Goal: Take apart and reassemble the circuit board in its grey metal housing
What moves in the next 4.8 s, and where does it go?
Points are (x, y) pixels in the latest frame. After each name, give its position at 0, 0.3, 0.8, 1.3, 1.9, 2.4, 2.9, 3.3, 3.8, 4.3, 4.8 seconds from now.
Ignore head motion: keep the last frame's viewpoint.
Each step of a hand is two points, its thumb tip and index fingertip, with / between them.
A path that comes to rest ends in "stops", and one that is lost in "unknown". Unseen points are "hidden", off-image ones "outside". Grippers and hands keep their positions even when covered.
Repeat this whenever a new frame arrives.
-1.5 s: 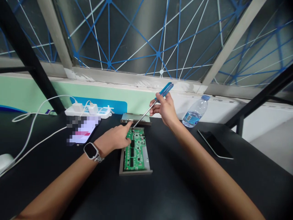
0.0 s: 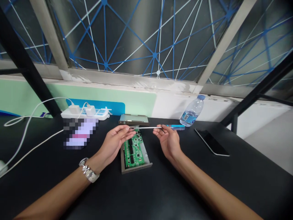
blue-handled screwdriver: (158, 128) (158, 127) (160, 126) (167, 123) (154, 106) (143, 107) (143, 107) (142, 108) stops
green circuit board in grey metal tray: (135, 150) (135, 150) (135, 150) (135, 150) (136, 157) stops
left hand: (130, 128)/(130, 129) (130, 128)/(130, 129) (130, 128)/(129, 128) (129, 124)/(134, 123) (132, 130)/(139, 130) (133, 130)/(140, 128) (133, 130)/(140, 129) (136, 130)/(140, 128) (141, 124)/(142, 125) (140, 125)/(143, 128) (142, 125)/(141, 125)
right hand: (162, 125)/(166, 126) (162, 125)/(166, 126) (163, 123)/(166, 125) (166, 120)/(171, 120) (150, 106)/(156, 105) (138, 107)/(145, 108) (138, 109)/(145, 108) (137, 109)/(144, 108) (137, 109)/(143, 108) (139, 117)/(137, 115) (135, 116)/(140, 118)

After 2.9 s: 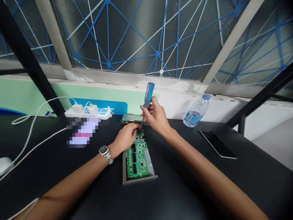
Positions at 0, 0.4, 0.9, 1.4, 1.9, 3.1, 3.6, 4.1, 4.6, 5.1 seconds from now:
left hand: (136, 130)/(142, 129) (138, 130)/(142, 128) (144, 124)/(144, 125) (143, 125)/(145, 128) (144, 125)/(143, 125) (145, 124)/(144, 125) (144, 124)/(147, 125) (145, 124)/(145, 124) (144, 124)/(147, 124) (144, 124)/(145, 124)
right hand: (141, 109)/(148, 108) (140, 109)/(147, 108) (140, 108)/(145, 108) (141, 117)/(139, 115) (137, 116)/(142, 118) (138, 115)/(145, 115) (141, 115)/(141, 115) (139, 115)/(143, 114) (139, 114)/(145, 115) (141, 111)/(143, 109)

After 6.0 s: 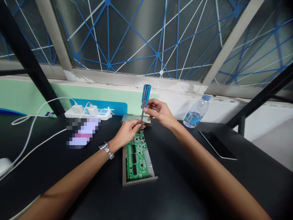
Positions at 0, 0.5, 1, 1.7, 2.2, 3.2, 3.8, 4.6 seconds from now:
left hand: (142, 124)/(146, 124) (143, 124)/(146, 125) (143, 125)/(146, 126) (142, 125)/(147, 125) (143, 125)/(147, 125) (141, 125)/(146, 124) (129, 131)/(131, 131) (126, 134)/(123, 136)
right hand: (143, 111)/(146, 107) (146, 111)/(147, 108) (145, 111)/(146, 107) (143, 109)/(149, 109) (145, 112)/(149, 107) (142, 110)/(148, 107) (136, 110)/(140, 107) (148, 102)/(153, 104)

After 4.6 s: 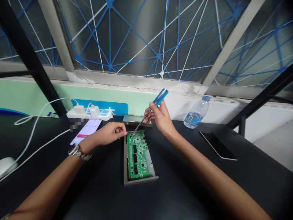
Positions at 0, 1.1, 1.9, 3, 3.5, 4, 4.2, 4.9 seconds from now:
blue-handled screwdriver: (149, 112) (154, 112) (154, 110) (133, 108) stops
left hand: (127, 134)/(124, 136) (132, 135)/(130, 136) (131, 132)/(131, 134) (130, 131)/(130, 134) (129, 131)/(130, 134) (133, 126)/(132, 125) (132, 125)/(131, 126) (131, 125)/(134, 125)
right hand: (149, 103)/(154, 104) (157, 100)/(160, 102) (154, 100)/(159, 102) (127, 103)/(132, 101) (128, 103)/(131, 101) (128, 104)/(131, 101) (126, 105)/(130, 100) (129, 116)/(127, 115)

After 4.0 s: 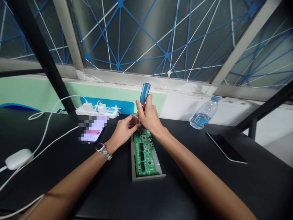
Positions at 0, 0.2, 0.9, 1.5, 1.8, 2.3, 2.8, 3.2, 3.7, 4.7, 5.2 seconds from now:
right hand: (137, 103)/(140, 100) (135, 103)/(138, 99) (137, 114)/(135, 114) (135, 115)/(139, 116) (136, 116)/(133, 112) (136, 113)/(139, 115) (134, 113)/(134, 112) (135, 115)/(138, 115) (135, 114)/(135, 113) (138, 109)/(141, 106) (138, 106)/(145, 107)

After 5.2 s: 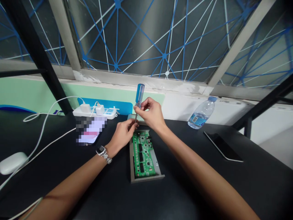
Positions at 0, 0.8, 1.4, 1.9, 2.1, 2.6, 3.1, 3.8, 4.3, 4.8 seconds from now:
blue-handled screwdriver: (137, 109) (137, 109) (137, 109) (136, 110) (136, 110) (137, 99) (186, 149) (175, 159) stops
green circuit board in grey metal tray: (145, 156) (145, 156) (143, 157) (143, 157) (143, 157) (143, 157) (144, 157) (144, 155) (143, 150) (144, 141)
grey metal housing cover: (141, 120) (141, 120) (141, 120) (141, 120) (141, 120) (141, 120) (141, 120) (141, 120) (141, 120) (168, 105)
left hand: (137, 124)/(139, 124) (137, 124)/(140, 125) (136, 125)/(138, 126) (136, 125)/(138, 127) (136, 126)/(138, 127) (138, 130)/(139, 124) (136, 139)/(126, 143) (136, 139)/(131, 142) (135, 134)/(133, 134) (137, 124)/(134, 121)
right hand: (136, 106)/(143, 108) (136, 109)/(141, 107) (135, 108)/(139, 107) (135, 108)/(140, 107) (135, 108)/(140, 108) (141, 99)/(147, 100) (171, 134)/(174, 130) (158, 140)/(161, 132) (147, 126)/(147, 122) (174, 112)/(176, 109)

